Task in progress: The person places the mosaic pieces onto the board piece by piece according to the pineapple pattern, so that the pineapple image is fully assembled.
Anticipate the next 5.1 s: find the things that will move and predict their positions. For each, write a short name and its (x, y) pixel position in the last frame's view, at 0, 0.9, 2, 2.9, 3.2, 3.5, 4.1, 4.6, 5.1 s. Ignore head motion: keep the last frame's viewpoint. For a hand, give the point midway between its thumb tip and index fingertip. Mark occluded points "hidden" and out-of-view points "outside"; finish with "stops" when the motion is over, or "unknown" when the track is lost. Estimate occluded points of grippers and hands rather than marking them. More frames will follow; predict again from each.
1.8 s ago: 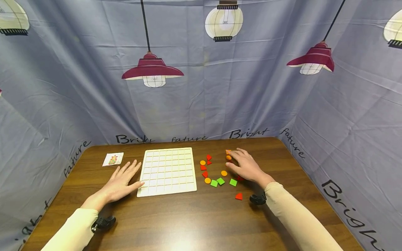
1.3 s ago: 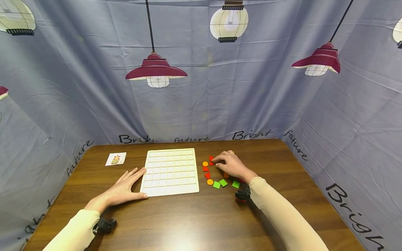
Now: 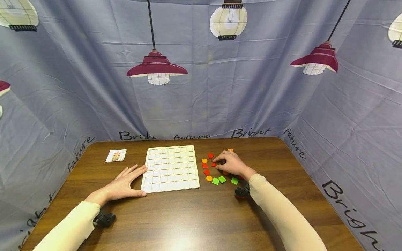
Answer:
small red triangle tile: (214, 165) (215, 167) (214, 167) (206, 158) (188, 157) (172, 156) stops
right hand: (218, 165) (219, 167) (219, 168) (210, 160) (193, 157) (177, 156) (175, 156) (175, 156) (181, 150)

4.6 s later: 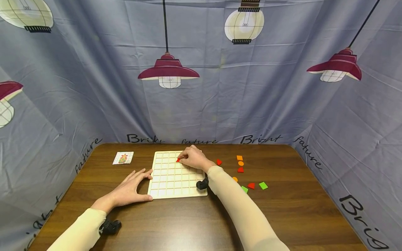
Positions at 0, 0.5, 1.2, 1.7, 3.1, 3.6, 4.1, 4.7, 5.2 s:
right hand: (182, 161) (189, 155) (225, 154) (236, 159) (245, 163) (248, 158) stops

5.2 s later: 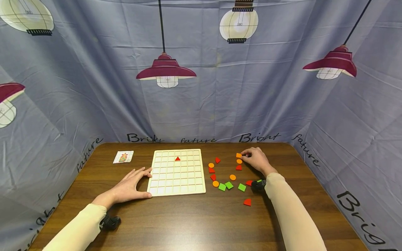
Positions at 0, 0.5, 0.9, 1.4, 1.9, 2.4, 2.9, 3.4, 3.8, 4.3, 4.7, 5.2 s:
orange square tile: (239, 155) (239, 155) (225, 152) (193, 158) (179, 163) stops
right hand: (245, 157) (245, 157) (231, 154) (200, 158) (185, 163) (183, 164) (182, 164) (183, 163) (193, 157) (216, 152) (227, 152) (227, 158)

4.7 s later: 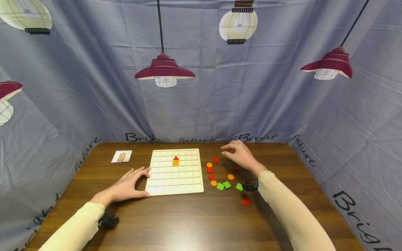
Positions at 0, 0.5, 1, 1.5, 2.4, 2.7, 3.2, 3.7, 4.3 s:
red quarter-circle tile: (216, 160) (216, 160) (215, 161) (218, 162) (220, 164) (222, 166) (223, 166) (219, 164) (187, 162)
right hand: (225, 152) (225, 158) (220, 160) (222, 162) (223, 166) (225, 168) (227, 167) (222, 165) (190, 164)

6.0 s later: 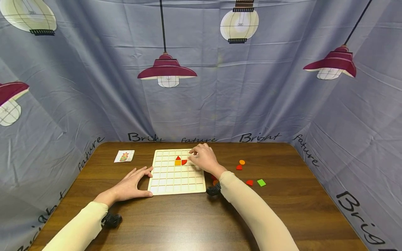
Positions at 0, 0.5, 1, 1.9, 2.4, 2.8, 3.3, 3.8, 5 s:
right hand: (193, 157) (220, 152) (243, 163) (245, 170) stops

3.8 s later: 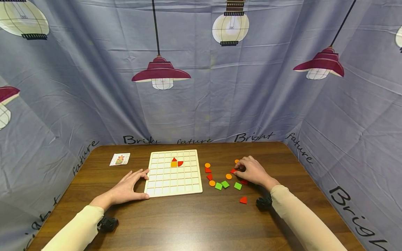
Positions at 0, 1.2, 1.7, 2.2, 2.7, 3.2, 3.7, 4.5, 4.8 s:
red quarter-circle tile: (233, 171) (233, 171) (229, 167) (187, 160) (169, 163) stops
right hand: (239, 172) (239, 173) (234, 169) (193, 162) (174, 165) (172, 165) (171, 165) (182, 153) (197, 148)

